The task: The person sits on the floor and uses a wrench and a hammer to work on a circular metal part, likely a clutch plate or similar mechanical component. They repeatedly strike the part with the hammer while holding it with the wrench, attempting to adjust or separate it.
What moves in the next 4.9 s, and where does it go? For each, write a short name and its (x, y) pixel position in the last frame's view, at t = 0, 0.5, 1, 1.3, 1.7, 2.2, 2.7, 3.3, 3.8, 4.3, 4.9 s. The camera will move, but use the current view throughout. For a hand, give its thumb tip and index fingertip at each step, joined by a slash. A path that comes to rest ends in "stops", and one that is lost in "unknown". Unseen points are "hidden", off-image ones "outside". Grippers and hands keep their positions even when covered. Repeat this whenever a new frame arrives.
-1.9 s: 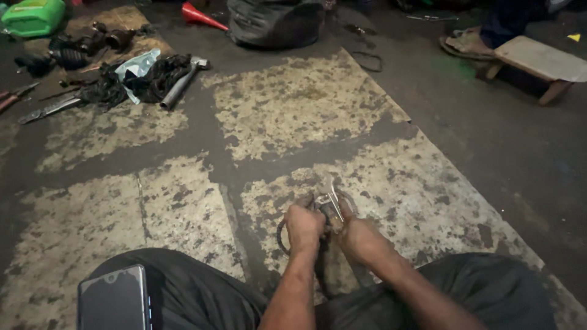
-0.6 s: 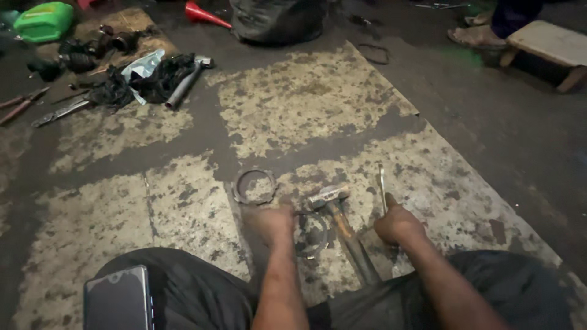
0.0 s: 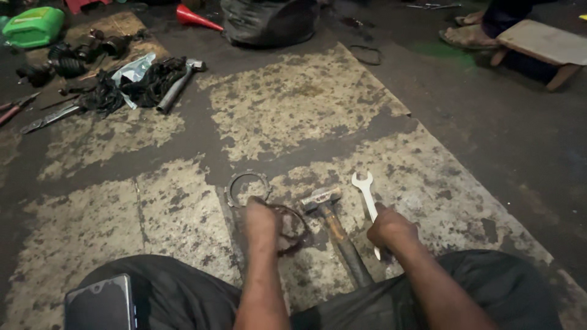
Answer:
silver open-end wrench: (371, 206) (362, 186) (364, 182) (371, 179) (371, 182) (350, 208) (346, 212) (355, 178) (340, 203) (340, 199) (340, 189)
dark clutch plate ring: (285, 228) (322, 205) (320, 199) (322, 188) (298, 179) (301, 185) (304, 186) (303, 184) stops
left hand: (270, 211)/(261, 206) (304, 191)/(300, 191) (330, 203)/(293, 182) (327, 213)/(324, 214) (293, 197)/(278, 194) (295, 195)/(280, 195) (298, 199)/(289, 200) (298, 195)/(282, 196) (298, 198)/(288, 200) stops
right hand: (377, 230)/(375, 216) (347, 204)/(349, 206) (347, 203)/(351, 203) (351, 200)/(352, 199) (369, 204)/(363, 196) (367, 232)/(372, 227) (358, 232)/(356, 222) (365, 217)/(366, 198) (358, 218)/(357, 209) (354, 221)/(353, 201) (355, 219)/(354, 198)

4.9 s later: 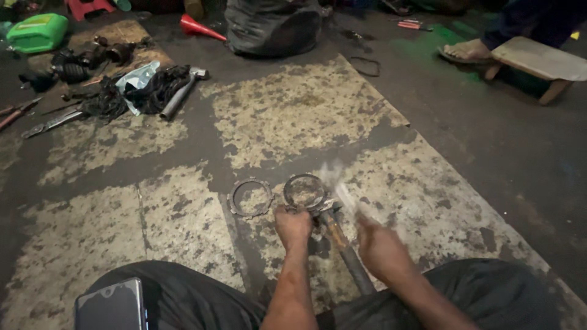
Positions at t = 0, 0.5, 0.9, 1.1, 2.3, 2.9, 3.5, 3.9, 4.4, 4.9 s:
silver open-end wrench: (347, 198) (343, 212) (352, 201) (344, 215) (357, 189) (351, 205) (349, 211) (354, 198) (344, 207) (342, 208)
right hand: (362, 228)/(360, 207) (359, 232)/(356, 210) (364, 227)/(364, 205) (362, 229)/(359, 212) (367, 227)/(366, 205) (364, 229)/(361, 209) (363, 229)/(361, 206) (367, 231)/(367, 206) (361, 233)/(361, 210) (359, 236)/(356, 221)

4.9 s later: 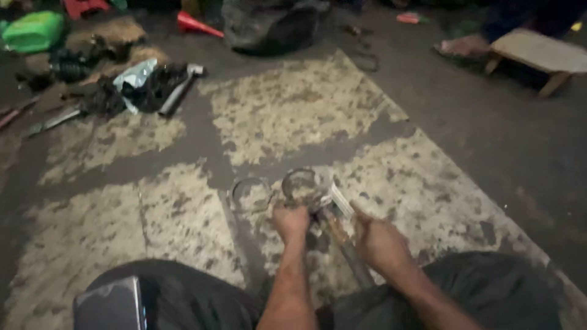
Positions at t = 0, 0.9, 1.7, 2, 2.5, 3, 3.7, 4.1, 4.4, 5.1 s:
silver open-end wrench: (340, 201) (342, 210) (345, 194) (342, 205) (351, 177) (339, 205) (340, 204) (340, 201) stops
right hand: (357, 229)/(355, 214) (357, 229)/(352, 206) (358, 217)/(357, 195) (356, 220)/(353, 197) (359, 216)/(358, 193) (354, 224)/(352, 201) (355, 223)/(351, 202) (357, 221)/(354, 201) stops

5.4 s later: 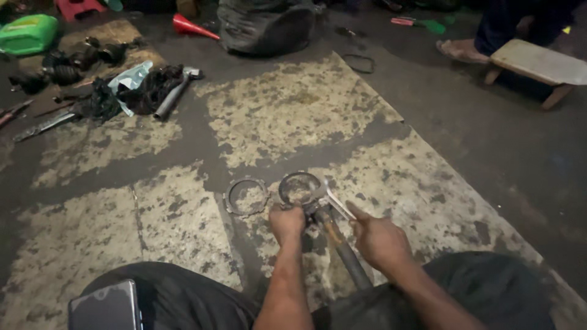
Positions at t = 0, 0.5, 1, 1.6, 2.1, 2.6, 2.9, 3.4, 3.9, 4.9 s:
silver open-end wrench: (338, 205) (349, 183) (340, 206) (338, 204) (343, 189) (340, 204) (339, 204) (343, 189) (341, 205) (338, 208)

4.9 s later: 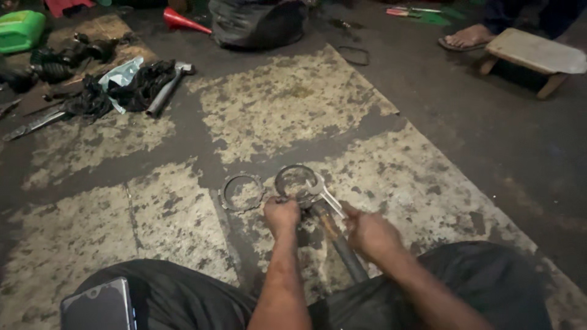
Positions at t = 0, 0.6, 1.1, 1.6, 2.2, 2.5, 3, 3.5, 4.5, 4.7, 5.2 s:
silver open-end wrench: (333, 202) (335, 188) (338, 183) (335, 201) (333, 189) (340, 175) (339, 185) (335, 190) (336, 192) (335, 196) (341, 183)
right hand: (351, 214)/(350, 207) (355, 216)/(352, 192) (354, 213)/(352, 194) (352, 213)/(350, 198) (351, 210)/(348, 190) (354, 210)/(350, 187) (353, 205)/(349, 185) (355, 207)/(352, 191) (353, 207)/(349, 192) (358, 213)/(352, 196) (355, 215)/(353, 195)

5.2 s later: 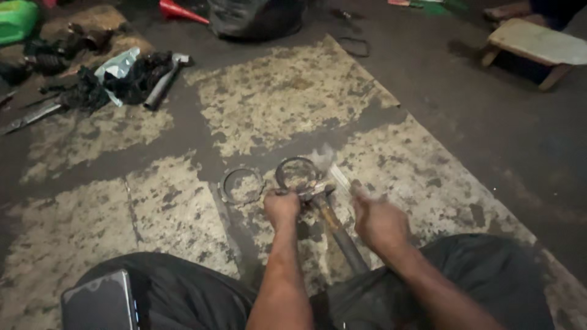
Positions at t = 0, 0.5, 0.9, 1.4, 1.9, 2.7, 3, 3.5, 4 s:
silver open-end wrench: (341, 178) (347, 171) (342, 194) (348, 180) (337, 195) (344, 171) (333, 190) (337, 168) (341, 160)
left hand: (292, 189)/(284, 194) (293, 186)/(284, 188) (289, 187)/(284, 189) (285, 184)/(279, 179) (296, 180)/(287, 184) (291, 183)/(280, 182) stops

